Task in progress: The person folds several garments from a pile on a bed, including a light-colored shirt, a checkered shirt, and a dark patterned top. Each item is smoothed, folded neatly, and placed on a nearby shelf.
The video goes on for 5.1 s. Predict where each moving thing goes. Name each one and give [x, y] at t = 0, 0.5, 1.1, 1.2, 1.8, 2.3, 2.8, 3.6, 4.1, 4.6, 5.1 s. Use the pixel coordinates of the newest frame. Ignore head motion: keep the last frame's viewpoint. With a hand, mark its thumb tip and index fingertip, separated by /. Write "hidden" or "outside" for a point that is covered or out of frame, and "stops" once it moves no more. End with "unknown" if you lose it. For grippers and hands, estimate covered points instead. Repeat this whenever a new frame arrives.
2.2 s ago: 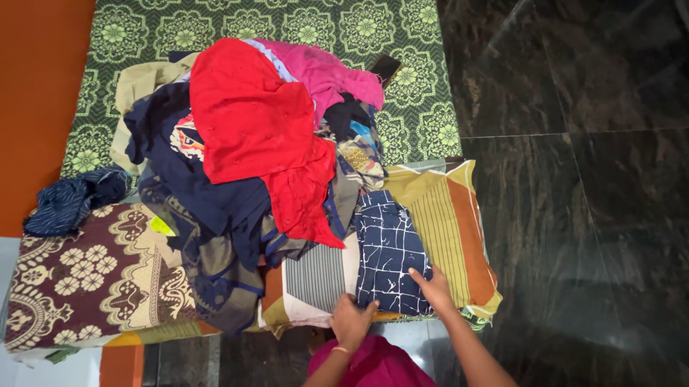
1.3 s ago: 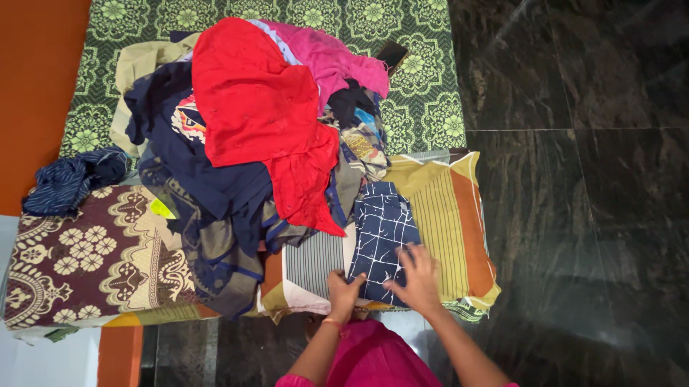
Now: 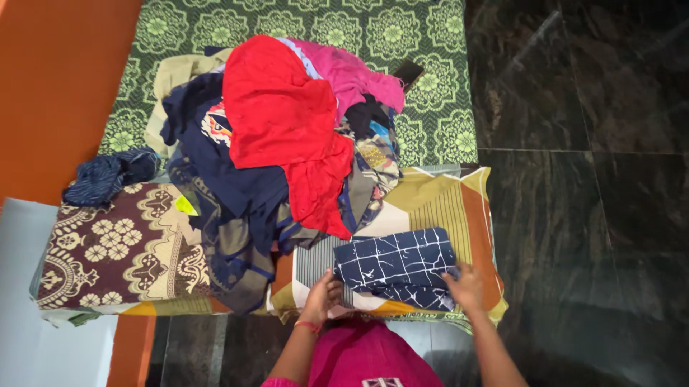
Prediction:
navy checkered shirt: [396, 267] [397, 265] [399, 265] [399, 264] [397, 264] [397, 266] [398, 265] [391, 265] [325, 326] [133, 381] outside
left hand: [329, 264]/[337, 270] [343, 265]/[332, 271] [381, 263]/[371, 265] [376, 256]/[376, 258] [374, 265]/[373, 265] [375, 297]/[358, 293] [366, 289]/[361, 262] [360, 284]/[332, 255] [312, 336]/[288, 262] [116, 379]/[127, 364] outside
right hand: [438, 269]/[457, 254] [409, 269]/[411, 258] [419, 256]/[420, 257] [418, 256]/[419, 254] [448, 276]/[444, 259] [437, 291]/[441, 270] [396, 280]/[414, 250] [425, 272]/[427, 260] [356, 336]/[343, 317] [191, 305]/[194, 284] outside

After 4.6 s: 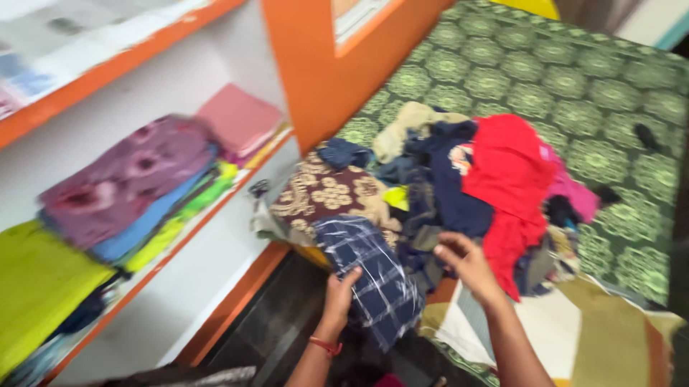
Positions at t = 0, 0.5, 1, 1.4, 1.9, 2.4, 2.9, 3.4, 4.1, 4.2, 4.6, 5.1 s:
navy checkered shirt: [368, 277] [255, 263] [169, 244] [24, 191] outside outside outside outside outside outside hidden hidden
left hand: [358, 269]/[360, 266] [262, 280]/[262, 270] [212, 256]/[200, 253] outside unknown
right hand: [438, 250]/[438, 239] [309, 268]/[287, 269] [224, 213]/[238, 174] [136, 146]/[138, 91] outside outside unknown

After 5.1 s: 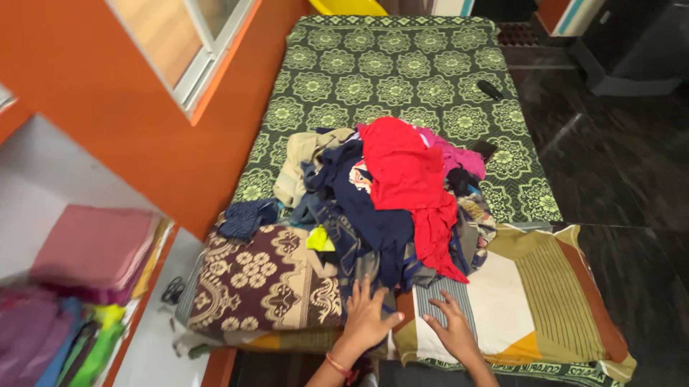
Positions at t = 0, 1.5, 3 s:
red garment: [409, 183] [402, 187] [421, 251]
left hand: [401, 319]/[384, 290] [421, 262]/[425, 264] [359, 192]/[377, 191]
right hand: [426, 318]/[431, 301] [408, 216]/[420, 208] [469, 236]/[463, 236]

